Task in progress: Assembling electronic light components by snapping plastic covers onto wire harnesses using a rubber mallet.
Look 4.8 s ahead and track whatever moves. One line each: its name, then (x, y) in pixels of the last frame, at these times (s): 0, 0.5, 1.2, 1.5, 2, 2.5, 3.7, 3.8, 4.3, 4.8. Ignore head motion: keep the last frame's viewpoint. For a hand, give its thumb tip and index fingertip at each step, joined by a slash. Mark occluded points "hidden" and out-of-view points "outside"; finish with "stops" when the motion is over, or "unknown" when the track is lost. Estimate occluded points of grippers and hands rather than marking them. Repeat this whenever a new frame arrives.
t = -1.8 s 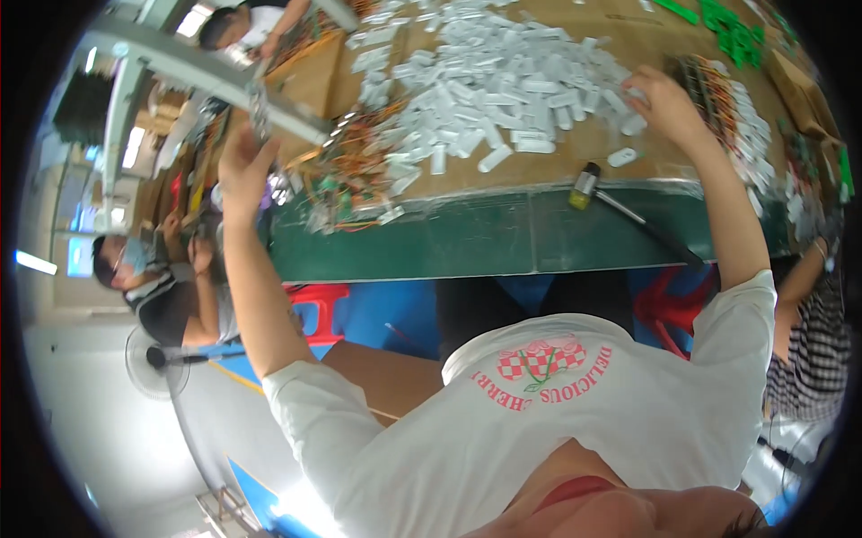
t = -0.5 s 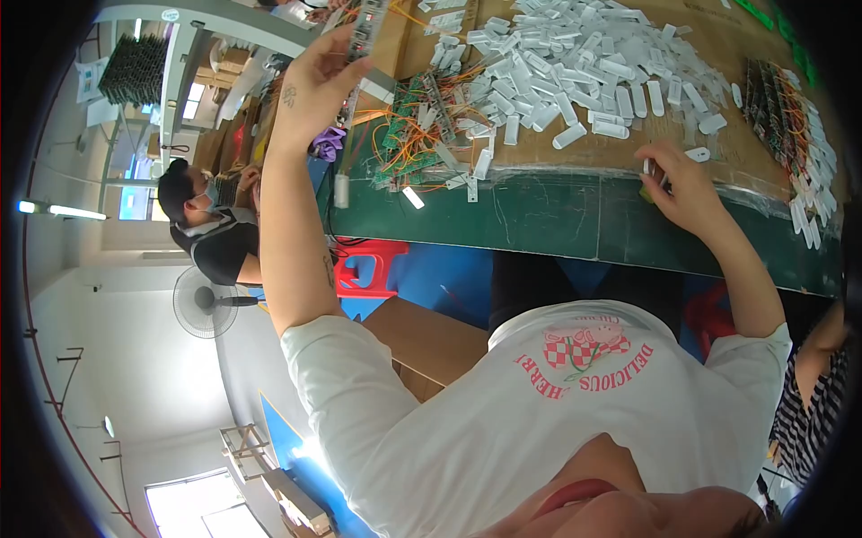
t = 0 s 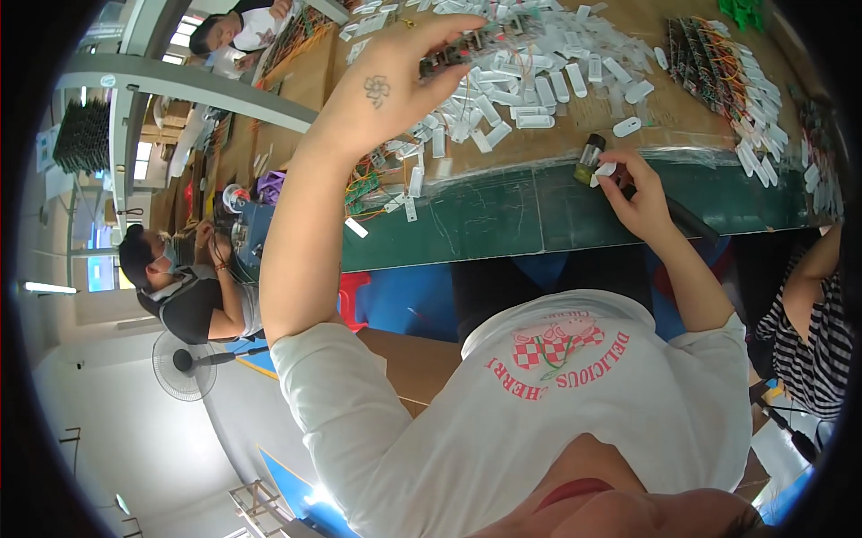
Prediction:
circuit board strip with wired LEDs: (478, 40) (506, 128) (478, 200) (458, 212) (431, 231) (425, 216) stops
white plastic light housing: (605, 171) (633, 164) (579, 202) (611, 171) (541, 208) (525, 159) (535, 170) (536, 177) (536, 190) (540, 189)
left hand: (460, 73)/(477, 26) (528, 110)/(508, 44) (490, 190)/(462, 159) (478, 200)/(450, 162) (461, 215)/(451, 172) (512, 204)/(508, 196) (510, 179)/(512, 170) (511, 177)/(508, 171) (517, 203)/(518, 185) (515, 205)/(518, 185)
right hand: (603, 181)/(601, 160) (635, 170)/(642, 149) (585, 211)/(587, 200) (598, 185)/(604, 180) (552, 221)/(541, 214) (534, 165)/(524, 151) (559, 183)/(537, 174) (558, 192)/(537, 183) (556, 202)/(538, 192) (558, 202)/(533, 192)

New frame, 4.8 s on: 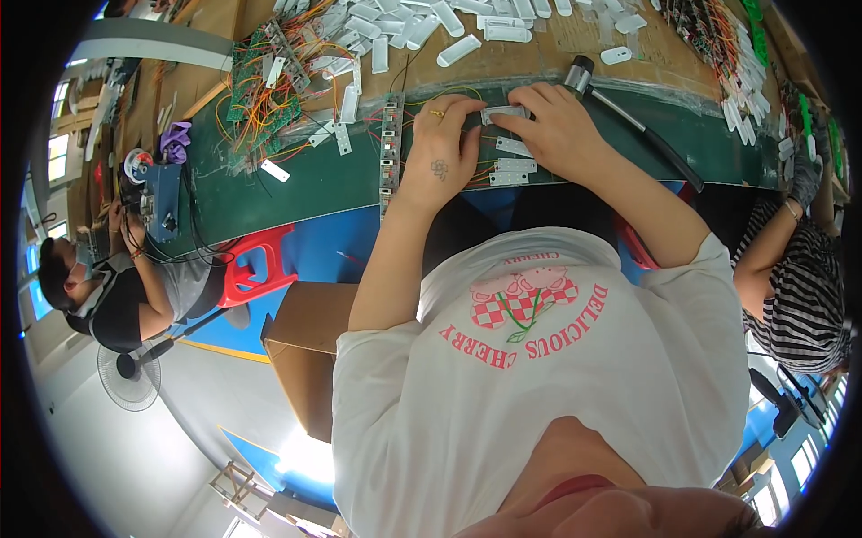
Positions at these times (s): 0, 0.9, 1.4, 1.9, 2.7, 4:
clear plastic cover: hidden hidden hidden hidden (617, 54) (502, 119)
left hand: (473, 133)/(480, 109) (472, 130)/(472, 114) (481, 130)/(480, 105) (484, 135)/(483, 106) (482, 142)/(479, 113) (488, 141)/(486, 109)
right hand: (524, 130)/(496, 117) (520, 127)/(494, 118) (521, 125)/(496, 116) (520, 128)/(505, 119) (588, 44)/(593, 28) (515, 128)/(503, 115)

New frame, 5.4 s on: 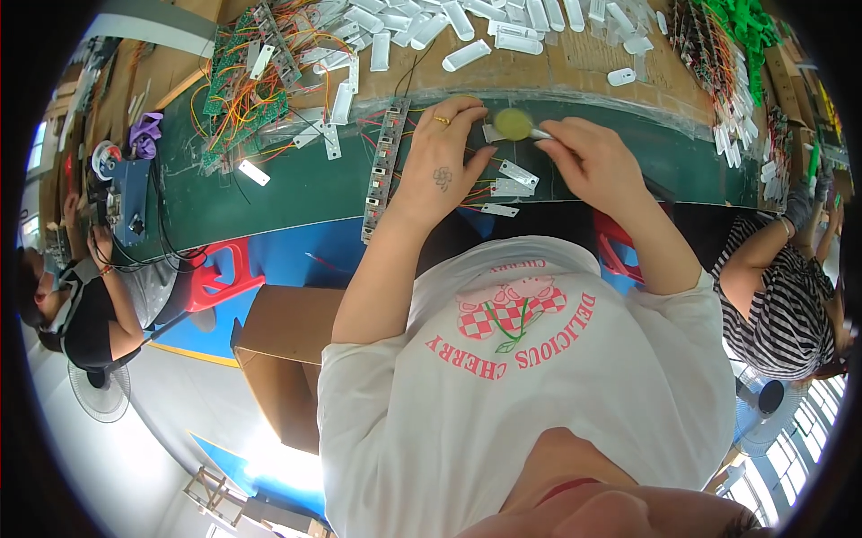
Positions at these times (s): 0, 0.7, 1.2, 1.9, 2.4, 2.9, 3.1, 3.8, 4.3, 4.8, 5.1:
rubber mallet: (552, 137) (649, 136) (649, 136) (649, 136) (649, 136) (649, 136) (649, 136) (649, 136) (649, 136) (583, 167) (602, 167)
white plastic light housing: (501, 132) (542, 110) stops
white plastic light housing: hidden (522, 52) (521, 143) (522, 150) (523, 148) (527, 149) (525, 149) (515, 150) (520, 150) stops
clear plastic cover: hidden hidden hidden hidden hidden (525, 17) (530, 24) (507, 144) hidden hidden hidden
left hand: (484, 151)/(485, 117) (470, 143)/(475, 128) (477, 151)/(473, 146) (481, 158)/(484, 143) (488, 162)/(493, 137) (489, 166)/(493, 140) (490, 167)/(493, 140) (491, 164)/(493, 134) stops
right hand: (548, 144)/(544, 125) (524, 61)/(529, 46) (532, 157)/(525, 127) (531, 162)/(510, 147) (530, 155)/(513, 144) (515, 18)/(525, 13) (520, 22)/(529, 17) (515, 161)/(514, 148) (537, 149)/(530, 127) (565, 149)/(562, 132) (573, 161)/(573, 142)

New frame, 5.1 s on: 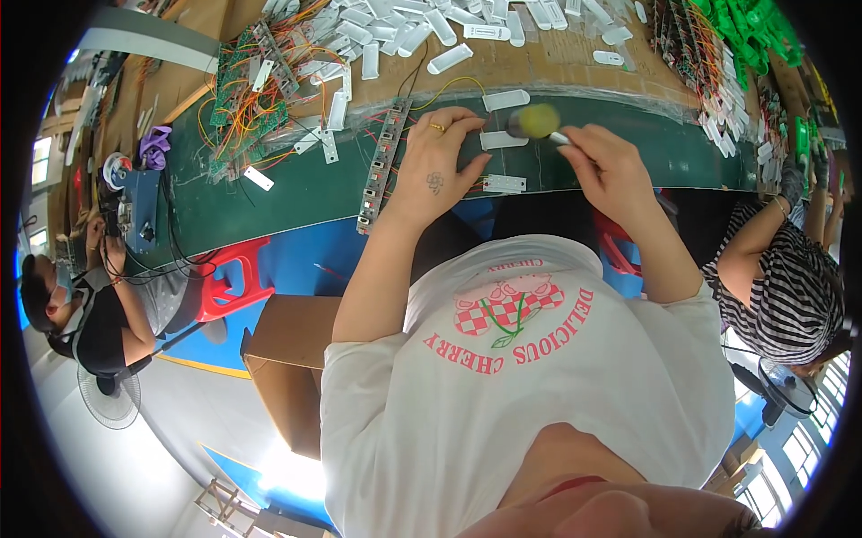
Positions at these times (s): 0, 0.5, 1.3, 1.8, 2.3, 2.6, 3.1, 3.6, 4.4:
rubber mallet: (572, 143) (627, 132) stops
white plastic light housing: (504, 139) (493, 108) (511, 109) stops
clear plastic cover: hidden hidden hidden hidden hidden hidden (533, 28) (498, 138) (493, 143)
left hand: (481, 159)/(481, 126) (461, 126)/(471, 109) (460, 154)/(457, 147) (466, 158)/(467, 146) (478, 159)/(479, 134) (475, 164)/(476, 136) (477, 166)/(477, 138) (480, 162)/(477, 133) (479, 163)/(477, 131)
right hand: (560, 152)/(559, 134) (552, 72)/(555, 56) (517, 148)/(510, 131) (517, 156)/(497, 145) (516, 154)/(497, 143) (520, 118)/(511, 105) (531, 20)/(531, 10) (512, 144)/(503, 130) (508, 159)/(493, 141)

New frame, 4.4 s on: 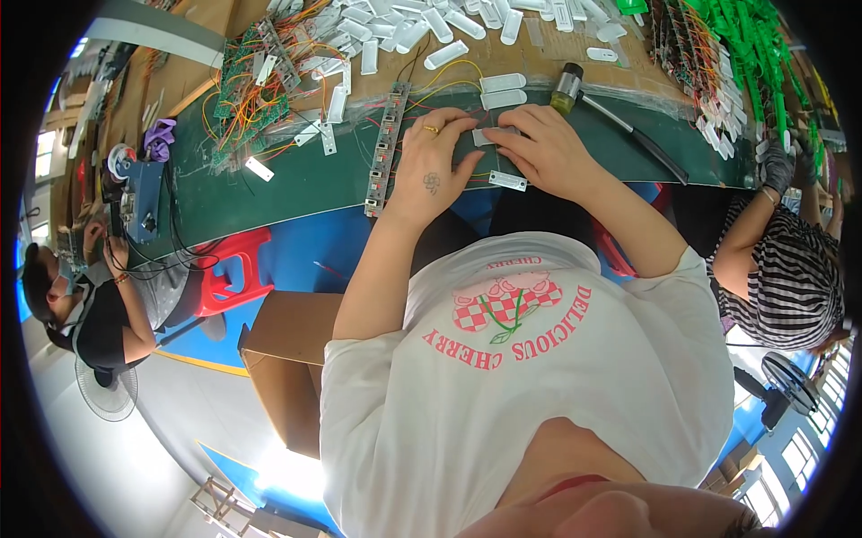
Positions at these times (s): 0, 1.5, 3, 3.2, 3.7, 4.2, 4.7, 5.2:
rubber mallet: (612, 117) (530, 142) (608, 110) stops
white plastic light housing: (492, 136) (497, 132) (495, 102) stops
clear plastic cover: hidden hidden hidden hidden hidden hidden (528, 28) (496, 146)
left hand: (475, 156)/(473, 125) (479, 154)/(471, 116) (471, 158)/(464, 156) (473, 159)/(467, 158) (470, 167)/(471, 149) (479, 171)/(479, 146) stops
right hand: (504, 153)/(488, 134) (533, 140)/(530, 133) (517, 156)/(505, 139) (513, 162)/(504, 153) (511, 170)/(499, 160) (511, 166)/(500, 156) (531, 34)/(535, 22) (512, 146)/(506, 132)

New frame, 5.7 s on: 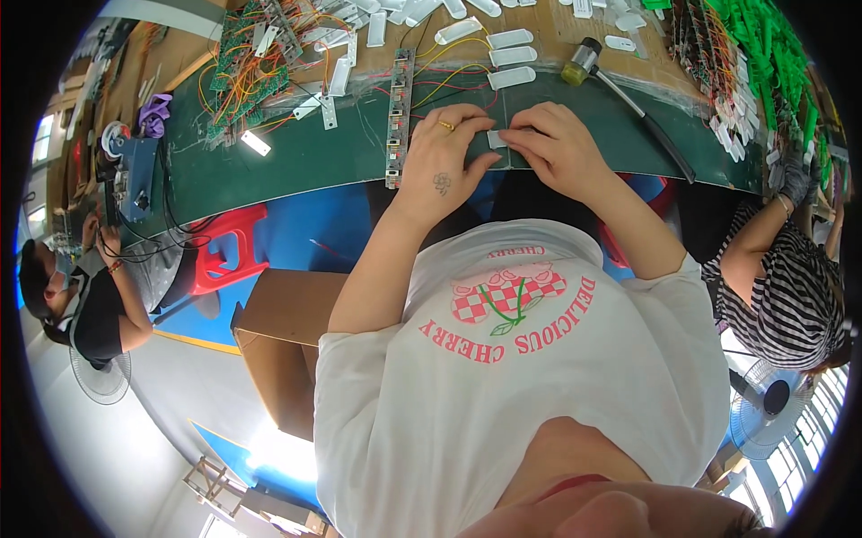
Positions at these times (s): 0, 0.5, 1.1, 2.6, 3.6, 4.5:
rubber mallet: (625, 98) (623, 95) (552, 150) (616, 85) stops
white plastic light housing: (506, 139) (512, 138) (519, 138) (482, 80) stops
white plastic light housing: hidden hidden hidden (478, 75) (499, 131) (501, 126)
right hand: (516, 149)/(505, 137) (605, 95)/(611, 78) (553, 150)/(554, 136) (494, 89)/(492, 75) (514, 140)/(508, 129) (519, 142)/(501, 130)

